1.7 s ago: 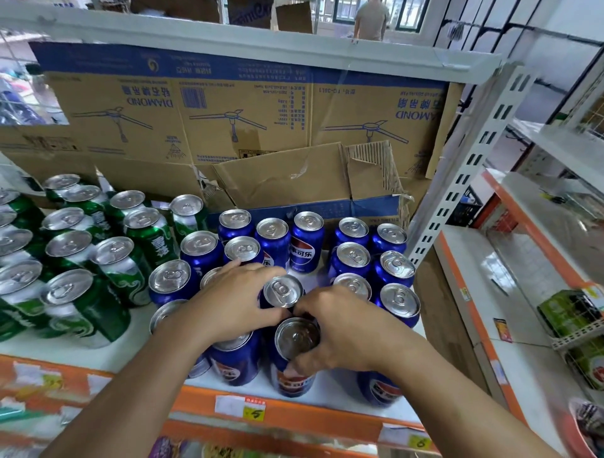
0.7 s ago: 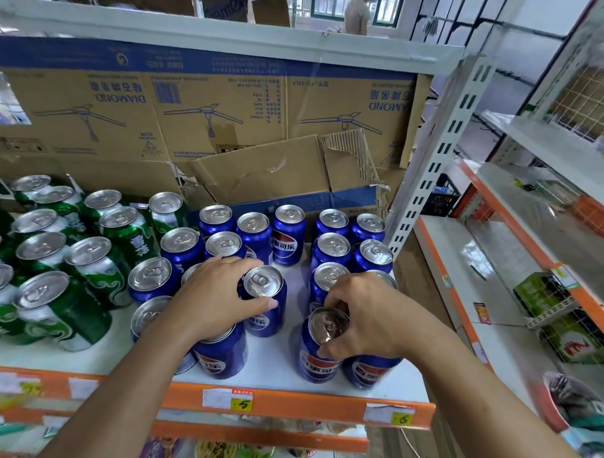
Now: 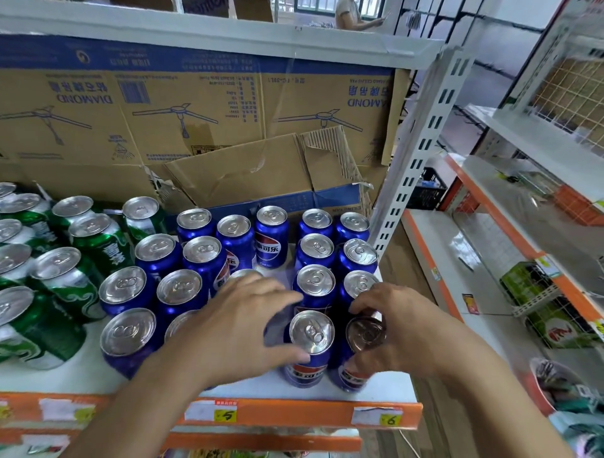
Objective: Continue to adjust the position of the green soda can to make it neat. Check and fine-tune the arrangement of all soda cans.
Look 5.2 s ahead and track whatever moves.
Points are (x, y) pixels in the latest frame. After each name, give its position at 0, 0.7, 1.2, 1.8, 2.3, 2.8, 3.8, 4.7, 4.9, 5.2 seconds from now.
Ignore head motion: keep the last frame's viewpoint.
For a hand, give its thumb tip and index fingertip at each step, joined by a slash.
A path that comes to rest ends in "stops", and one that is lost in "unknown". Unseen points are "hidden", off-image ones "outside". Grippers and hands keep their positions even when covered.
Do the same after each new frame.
blue Pepsi can: (243, 283) (243, 283) (249, 307) (250, 306) (250, 306) (250, 306) (250, 306) (267, 275) (267, 271) (270, 263)
blue Pepsi can: (271, 236) (271, 236) (271, 236) (268, 238) (276, 236) (280, 238) (276, 236) (279, 221) stops
left hand: (316, 353)/(309, 283) (325, 357)/(321, 308) (271, 303)/(264, 254) (254, 233)/(248, 205) (255, 232)/(243, 208) (256, 232)/(244, 209) (251, 221)/(247, 212) stops
right hand: (343, 361)/(339, 304) (345, 352)/(348, 306) (298, 260)/(307, 247) (254, 222)/(273, 209) (270, 225)/(275, 213) (268, 229)/(274, 207) (265, 222)/(277, 212) (250, 272)/(265, 250) (257, 260)/(266, 247) (261, 254)/(266, 235)

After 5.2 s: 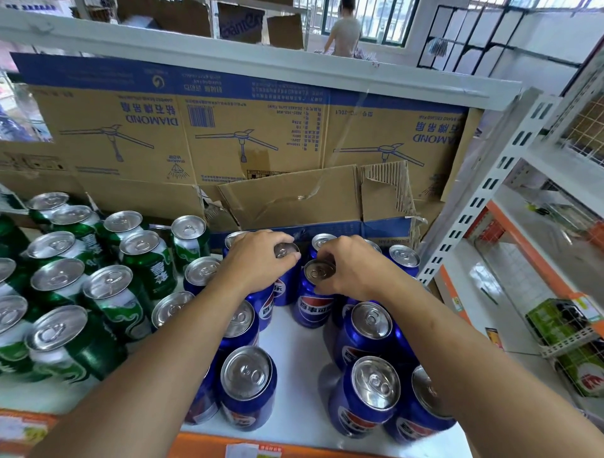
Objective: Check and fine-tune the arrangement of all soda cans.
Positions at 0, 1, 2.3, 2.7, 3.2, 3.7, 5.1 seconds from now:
blue Pepsi can: (285, 274) (284, 226) (324, 337) (323, 336) (312, 329) stops
blue Pepsi can: (247, 385) (247, 385) (247, 385) (247, 385) (247, 385) (251, 382) (308, 388)
blue Pepsi can: (240, 326) (240, 326) (240, 326) (240, 326) (234, 330) (228, 334) (232, 347)
left hand: (298, 249)/(293, 235) (311, 211)/(287, 176) (347, 348)/(323, 300) (347, 341)/(320, 299) (296, 319)/(285, 275) (237, 338)/(229, 308) (260, 348)/(248, 306)
right hand: (312, 286)/(316, 266) (322, 269)/(334, 258) (370, 323)/(359, 275) (365, 323)/(358, 278) (327, 309)/(327, 284) (230, 411)/(246, 367) (293, 392)/(290, 347)

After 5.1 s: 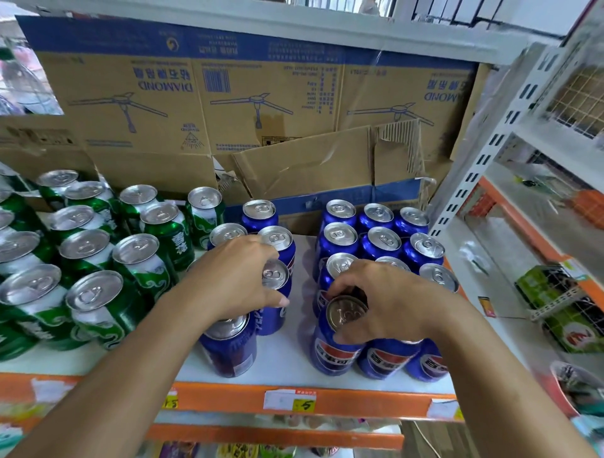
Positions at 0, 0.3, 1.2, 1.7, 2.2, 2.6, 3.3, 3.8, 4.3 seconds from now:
blue Pepsi can: (277, 247) (277, 247) (293, 242) (297, 225) (298, 224) (299, 224) (300, 209) stops
blue Pepsi can: (259, 216) (259, 216) (259, 216) (259, 216) (259, 216) (259, 216) (258, 224) (277, 235) (294, 249)
blue Pepsi can: (271, 296) (265, 294) (262, 286) stops
left hand: (292, 300)/(275, 265) (287, 293)/(268, 261) (289, 285)/(274, 253) (291, 280)/(275, 247) (292, 279)/(275, 246) (292, 280)/(276, 246) (292, 282)/(277, 246) (292, 283)/(277, 248) (291, 285)/(275, 251)
right hand: (331, 331)/(322, 296) (297, 254)/(297, 244) (278, 231)/(297, 215) (282, 208)/(305, 200) (283, 204)/(307, 199) (287, 204)/(308, 204) (258, 212)/(259, 193) (266, 232)/(268, 212) (286, 245)/(281, 224)

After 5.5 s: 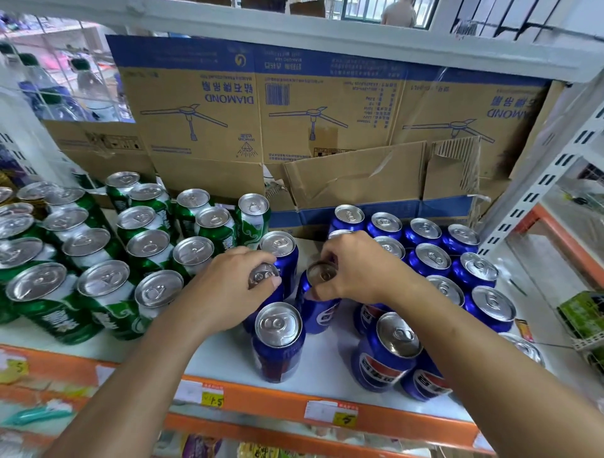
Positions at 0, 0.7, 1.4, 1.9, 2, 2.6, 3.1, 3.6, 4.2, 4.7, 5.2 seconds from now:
blue Pepsi can: (319, 297) (335, 297) (332, 281) stops
blue Pepsi can: (277, 341) (277, 341) (277, 341) (294, 343) (292, 346) (324, 343) (334, 341) stops
blue Pepsi can: (279, 259) (279, 259) (279, 259) (279, 259) (279, 259) (279, 259) (279, 259) (279, 259) (285, 260) (295, 243) (306, 230)
blue Pepsi can: (263, 293) (253, 294) (248, 299) (241, 312) (241, 312) (242, 315) (263, 315) (273, 309) (252, 289) (256, 271) (256, 273)
left hand: (281, 274)/(279, 252) (277, 286)/(269, 255) (274, 287)/(265, 253) (265, 295)/(258, 263) (264, 295)/(259, 263) (269, 302)/(257, 264) (289, 303)/(278, 267) (295, 301)/(278, 257) (275, 284)/(268, 253) (283, 270)/(262, 252) (282, 271)/(263, 253)
right hand: (303, 295)/(321, 267) (319, 286)/(345, 265) (294, 303)/(297, 286) (305, 348)/(264, 311) (290, 358)/(259, 309) (314, 347)/(301, 311) (328, 341)/(312, 307) (323, 282)/(331, 278) (275, 253)/(288, 232) (276, 229)/(297, 219) (293, 215)/(313, 205)

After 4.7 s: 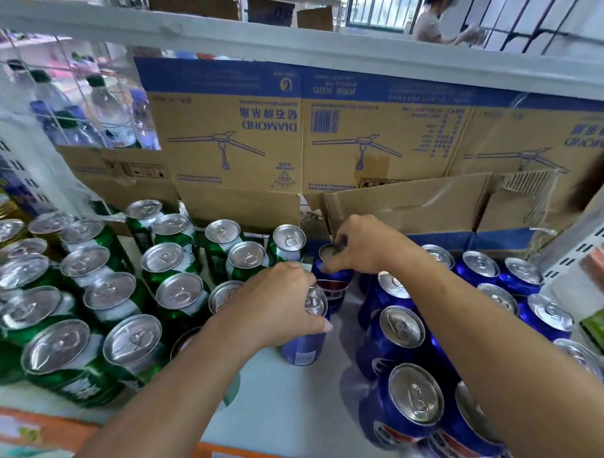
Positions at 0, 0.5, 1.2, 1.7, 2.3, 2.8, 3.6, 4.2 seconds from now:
blue Pepsi can: (332, 278) (344, 263) (351, 259) (350, 260) (351, 246) stops
blue Pepsi can: (306, 327) (306, 327) (325, 318) (323, 316) (318, 324) (317, 314) (342, 297) (341, 283)
left hand: (335, 324)/(308, 300) (334, 325)/(308, 299) (352, 311)/(320, 294) (338, 322)/(325, 280) (289, 301)/(287, 271) (268, 311)/(253, 285) (271, 305)/(250, 282) (242, 309)/(222, 266)
right hand: (318, 268)/(338, 255) (334, 250)/(357, 240) (337, 253)/(360, 244) (355, 258)/(348, 247) (305, 319)/(325, 292) (301, 304)/(319, 284) (325, 278)/(353, 269) (273, 298)/(287, 277)

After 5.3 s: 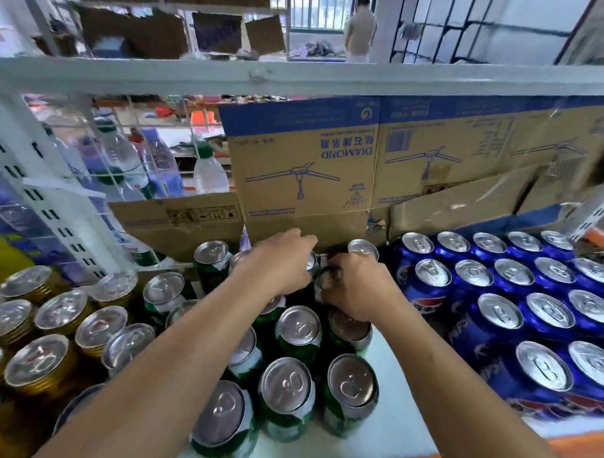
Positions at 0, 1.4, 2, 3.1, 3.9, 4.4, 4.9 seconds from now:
green Sprite can: (362, 253) (345, 268) (350, 271) (347, 268) stops
left hand: (306, 274)/(311, 246) (310, 266)/(297, 244) stops
right hand: (319, 286)/(326, 266) (332, 264)/(344, 257) (345, 265)/(336, 238) (330, 263)/(339, 251) (332, 270)/(339, 236) (345, 255)/(352, 230) (337, 335)/(338, 308)

